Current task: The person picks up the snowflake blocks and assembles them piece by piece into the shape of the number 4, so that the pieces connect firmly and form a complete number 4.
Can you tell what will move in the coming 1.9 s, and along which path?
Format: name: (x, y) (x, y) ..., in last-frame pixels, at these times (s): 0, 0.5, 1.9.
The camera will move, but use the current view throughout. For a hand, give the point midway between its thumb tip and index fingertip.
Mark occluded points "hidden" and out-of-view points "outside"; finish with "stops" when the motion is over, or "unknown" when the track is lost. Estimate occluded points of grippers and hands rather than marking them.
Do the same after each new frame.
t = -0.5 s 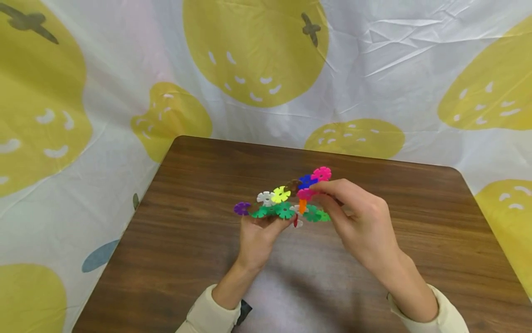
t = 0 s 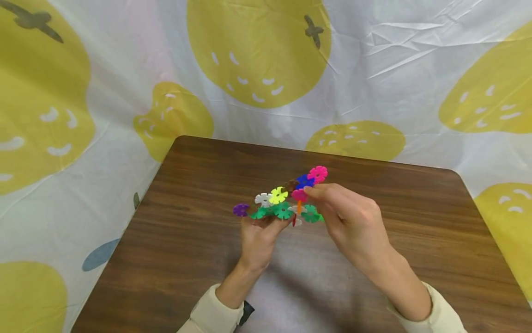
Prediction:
multicolored snowflake block assembly: (286, 204) (286, 203) (291, 214)
left hand: (290, 204) (291, 201) (298, 220)

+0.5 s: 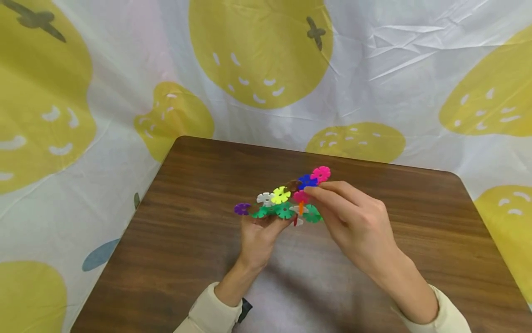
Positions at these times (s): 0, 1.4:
multicolored snowflake block assembly: (288, 204) (292, 215)
left hand: (292, 202) (299, 221)

